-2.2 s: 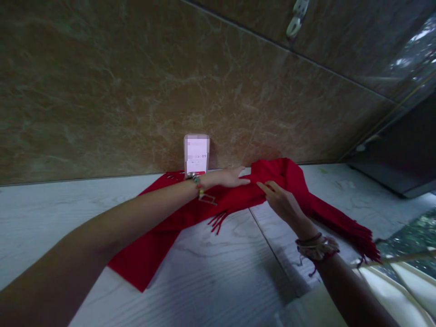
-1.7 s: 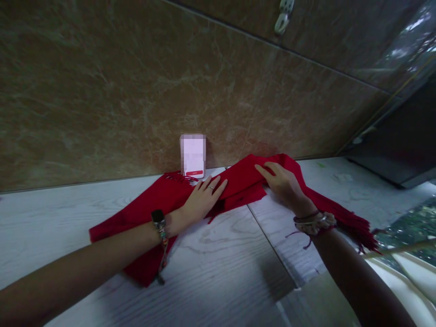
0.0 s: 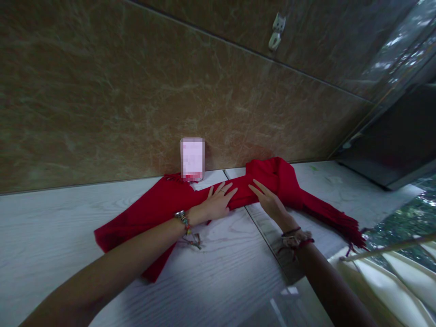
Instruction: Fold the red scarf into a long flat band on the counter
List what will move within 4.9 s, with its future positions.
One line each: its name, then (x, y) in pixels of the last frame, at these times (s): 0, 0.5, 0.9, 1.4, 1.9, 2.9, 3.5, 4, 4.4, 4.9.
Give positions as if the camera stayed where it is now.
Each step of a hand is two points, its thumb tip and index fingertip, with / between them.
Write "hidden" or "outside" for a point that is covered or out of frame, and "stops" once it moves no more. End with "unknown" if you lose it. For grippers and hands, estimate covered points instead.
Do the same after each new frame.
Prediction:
red fringed scarf: (215, 196) (212, 197) (212, 197) (212, 197) (212, 197) (212, 197) (197, 208) (177, 211) (179, 212) (182, 210)
left hand: (225, 210)/(236, 190) (229, 214)/(232, 190) (208, 203)/(223, 190) (217, 215)/(230, 196) (231, 216)/(237, 197) (172, 216)/(181, 193) (116, 236)/(128, 227) (50, 186)/(54, 181) (22, 238)/(22, 234) outside
right hand: (262, 195)/(247, 187) (264, 196)/(250, 185) (256, 191)/(243, 188) (255, 191)/(247, 185) (248, 177)/(245, 179) (224, 189)/(220, 180) (210, 201)/(205, 192) (210, 200)/(205, 195) stops

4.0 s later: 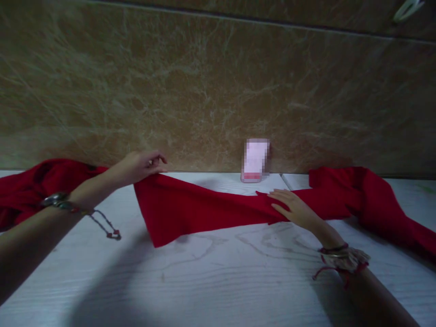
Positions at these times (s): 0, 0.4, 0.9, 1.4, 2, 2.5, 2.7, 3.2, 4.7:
red fringed scarf: (249, 209) (247, 210) (249, 208) (247, 210) (243, 209) stops
left hand: (167, 171)/(165, 167) (148, 202)/(146, 199) (120, 198)/(122, 188) (125, 162)/(128, 163) (106, 193)/(111, 192) (91, 209)/(98, 213) (94, 222)/(99, 225) (117, 228)/(154, 212) (174, 220)/(185, 206)
right hand: (272, 204)/(264, 198) (269, 205)/(263, 199) (267, 202)/(264, 197) (233, 210)/(224, 207) (239, 202)/(230, 198) (238, 213)/(228, 212) (238, 221)/(226, 219) (240, 215)/(223, 212) (227, 226)/(216, 214)

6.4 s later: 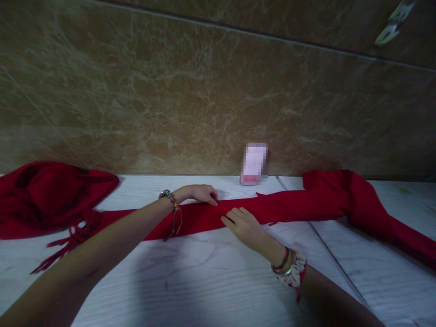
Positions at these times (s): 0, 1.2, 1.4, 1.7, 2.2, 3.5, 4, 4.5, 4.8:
red fringed scarf: (228, 213) (291, 194) (299, 201) (296, 201) (295, 201) (295, 202) (296, 202) (290, 205) (290, 205)
left hand: (215, 206)/(214, 206) (317, 160)/(320, 159) (309, 210)/(305, 185) (289, 215)/(291, 191) (269, 208)/(286, 188) (273, 203)/(295, 205) (285, 214)/(304, 205) unknown
right hand: (226, 221)/(223, 222) (344, 177)/(336, 174) (344, 196)/(341, 194) (346, 197)/(343, 195) (340, 205)/(332, 190) (335, 199)/(333, 186) (333, 193)/(324, 183) (311, 199)/(305, 188) (303, 204)/(295, 194)

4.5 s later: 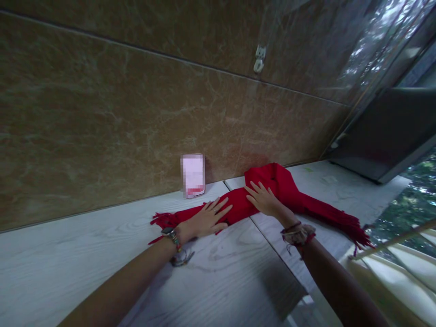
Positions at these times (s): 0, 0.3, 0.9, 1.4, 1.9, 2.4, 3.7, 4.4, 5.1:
red fringed scarf: (232, 207) (232, 207) (226, 205) (223, 208) (237, 196) (243, 200) (245, 199) (181, 224) (142, 220)
right hand: (247, 197)/(243, 188) (243, 203)/(237, 195) (206, 226)/(201, 219) (190, 228)/(186, 227) (245, 190)/(253, 191) (258, 189)/(265, 188) (271, 188)/(270, 175) (197, 216)/(191, 204) (174, 218)/(175, 199)

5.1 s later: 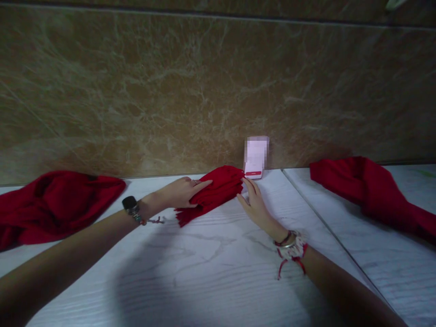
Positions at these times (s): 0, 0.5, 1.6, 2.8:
red fringed scarf: (215, 189) (216, 187) (224, 180) (204, 209)
left hand: (196, 203)/(209, 181) (204, 206)/(213, 188) (188, 187)/(193, 174) (106, 223)/(115, 215)
right hand: (239, 194)/(240, 178) (240, 194)/(242, 178) (250, 188)/(242, 184) (286, 212)/(274, 198)

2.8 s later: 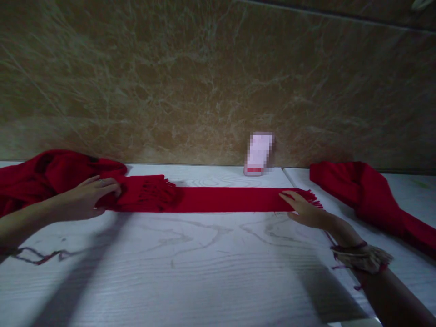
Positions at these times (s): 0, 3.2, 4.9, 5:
red fringed scarf: (204, 199) (190, 192) (188, 197) (190, 196)
left hand: (109, 203)/(117, 197) (122, 194)/(136, 180) unknown
right hand: (283, 208)/(273, 194) (248, 161)/(252, 154) (294, 188)/(287, 186) (292, 187)/(286, 186)

